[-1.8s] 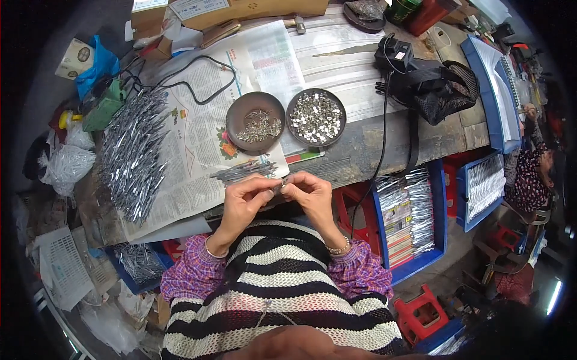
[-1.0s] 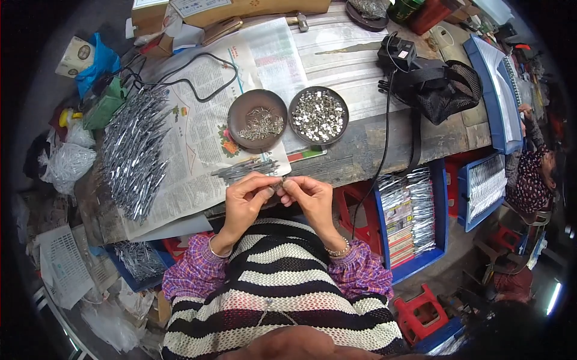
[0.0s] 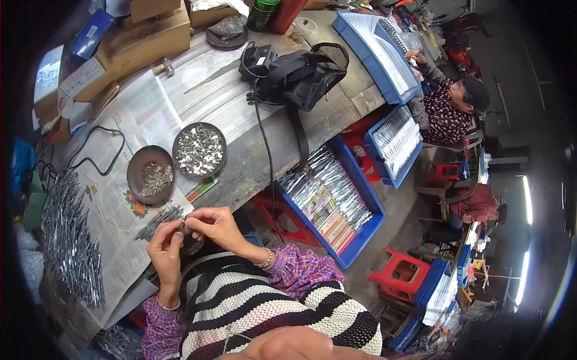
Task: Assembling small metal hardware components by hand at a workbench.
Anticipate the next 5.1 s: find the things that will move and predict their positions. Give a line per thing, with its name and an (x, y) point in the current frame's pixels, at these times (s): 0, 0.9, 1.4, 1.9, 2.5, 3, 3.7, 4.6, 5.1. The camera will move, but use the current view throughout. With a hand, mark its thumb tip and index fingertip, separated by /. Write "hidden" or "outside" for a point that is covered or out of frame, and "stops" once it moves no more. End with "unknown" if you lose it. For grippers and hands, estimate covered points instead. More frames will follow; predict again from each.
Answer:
slim metal tweezers: (183, 228) (192, 226) (192, 227) (193, 230) (135, 299) (136, 295) (149, 216) hidden hidden
left hand: (180, 233)/(180, 224) (189, 235)/(190, 223) (190, 236)/(191, 224) (191, 235)/(192, 225) (138, 296)/(136, 296) (134, 296)/(134, 298) (145, 221)/(143, 215) (102, 265)/(92, 259) (95, 260)/(90, 257)
right hand: (189, 220)/(187, 224) (197, 223)/(194, 227) (201, 214)/(196, 211) (199, 217)/(198, 214) (209, 206)/(205, 207) (206, 207)/(204, 207) (203, 211)/(201, 210) (209, 204)/(207, 204) (199, 221)/(197, 218)

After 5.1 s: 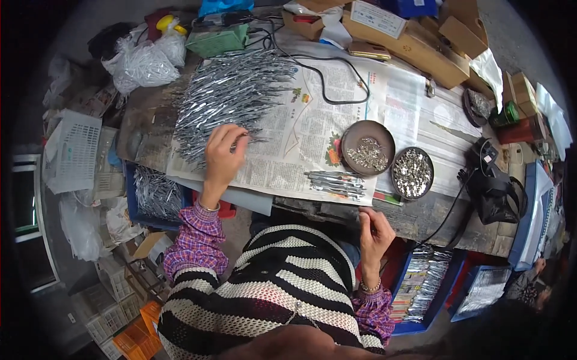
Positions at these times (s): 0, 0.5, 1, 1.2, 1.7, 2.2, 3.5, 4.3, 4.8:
slim metal tweezers: (252, 134) (308, 194) (364, 213) (365, 209) (361, 207) (362, 205) (356, 210) (355, 210) (352, 206)
left hand: (244, 139)/(243, 132) (309, 196)/(311, 189) (356, 157)/(364, 151) (354, 157)/(358, 152) (358, 152)/(360, 149) (351, 156)/(355, 156) (353, 198)/(358, 195) (352, 203)/(354, 190) (351, 198)/(351, 193)
right hand: (364, 214)/(365, 211) (333, 222)/(340, 200) (356, 218)/(351, 206) (362, 217)/(357, 202) (360, 215)/(357, 199) (362, 213)/(359, 197) (359, 214)/(351, 201) (354, 220)/(356, 202) (363, 217)/(368, 205)

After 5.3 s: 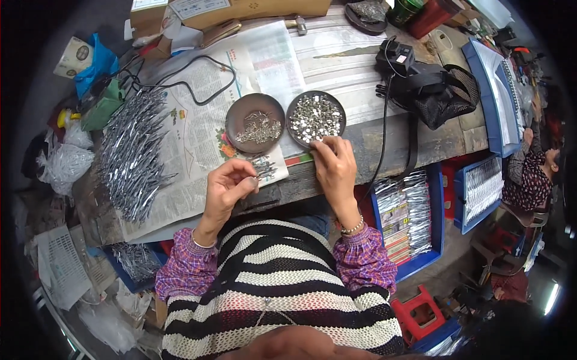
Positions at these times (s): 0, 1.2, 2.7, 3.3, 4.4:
slim metal tweezers: (255, 178) (272, 183) (272, 185) (273, 185) (265, 188)
left hand: (253, 181)/(253, 175) (264, 185)/(271, 175) (268, 190)/(273, 180) (268, 189)/(274, 181) (258, 196)/(263, 186)
right hand: (319, 153)/(317, 143) (280, 180)/(278, 175) (282, 181)/(280, 181) (290, 175)/(284, 177) (285, 183)/(282, 184)

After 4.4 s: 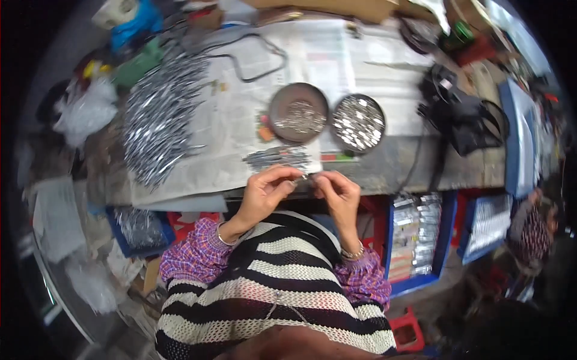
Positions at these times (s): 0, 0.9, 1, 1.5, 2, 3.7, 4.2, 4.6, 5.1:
slim metal tweezers: (299, 179) (197, 200) (209, 199) (294, 155) hidden hidden hidden hidden hidden
slim metal tweezers: hidden hidden hidden hidden hidden (166, 175) (157, 184) (275, 193) (298, 184)
left hand: (291, 185)/(298, 176) (196, 199)/(195, 200) (206, 199)/(206, 198) (287, 157)/(286, 154) (220, 285)/(243, 269) (159, 184)/(158, 181) (142, 192)/(140, 188) (269, 189)/(270, 183) (283, 136)/(283, 128)
right hand: (320, 178)/(316, 179) (318, 177)/(315, 178) (319, 178)/(315, 179) (312, 187)/(310, 186) (344, 291)/(326, 278) (295, 227)/(295, 219) (289, 221)/(286, 211) (281, 204)/(276, 191) (303, 197)/(294, 188)

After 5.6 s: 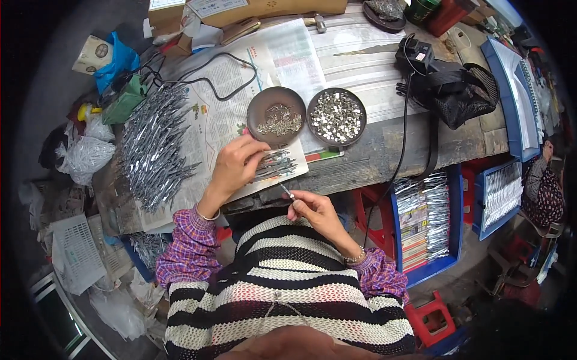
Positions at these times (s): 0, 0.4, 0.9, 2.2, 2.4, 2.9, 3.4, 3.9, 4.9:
slim metal tweezers: (288, 193) (296, 194) (303, 188) (301, 192) (300, 192) (298, 190) (293, 190) (279, 182) (296, 180)
left hand: (262, 155)/(264, 150) (278, 130)/(282, 120) (272, 126)/(275, 122) (290, 179)/(293, 174) (290, 181)/(293, 177) (292, 181)/(287, 173) (287, 188)/(289, 181) (276, 183)/(280, 182) (289, 188)/(294, 173)
right hand: (294, 202)/(285, 196) (301, 201)/(291, 194) (307, 197)/(297, 188) (304, 195)/(293, 192) (304, 196)/(292, 190) (302, 200)/(298, 185) (300, 201)/(295, 187) (364, 152)/(359, 133) (305, 183)/(302, 179)

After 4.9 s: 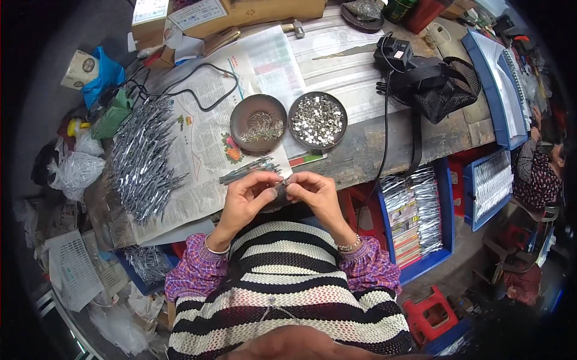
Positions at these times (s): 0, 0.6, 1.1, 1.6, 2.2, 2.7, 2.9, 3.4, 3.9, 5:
slim metal tweezers: (280, 185) (281, 185) (294, 190) (293, 188) (283, 190) (282, 191) (281, 191) (281, 192) (281, 193) (271, 198)
left hand: (274, 193)/(278, 178) (271, 191)/(280, 181) (285, 196)/(292, 188) (285, 195)/(289, 184) (276, 197)/(283, 188) (279, 196)/(283, 186) (276, 198)/(281, 187) (275, 198)/(281, 186) (276, 198)/(280, 187) (265, 201)/(270, 189)
right hand: (289, 187)/(286, 184) (286, 187)/(284, 183) (297, 191)/(298, 188) (299, 185)/(296, 188) (288, 187)/(292, 175) (309, 186)/(325, 188) (317, 183)/(323, 176) (345, 163)/(338, 185) (334, 176)/(331, 176) (299, 225)/(283, 216)

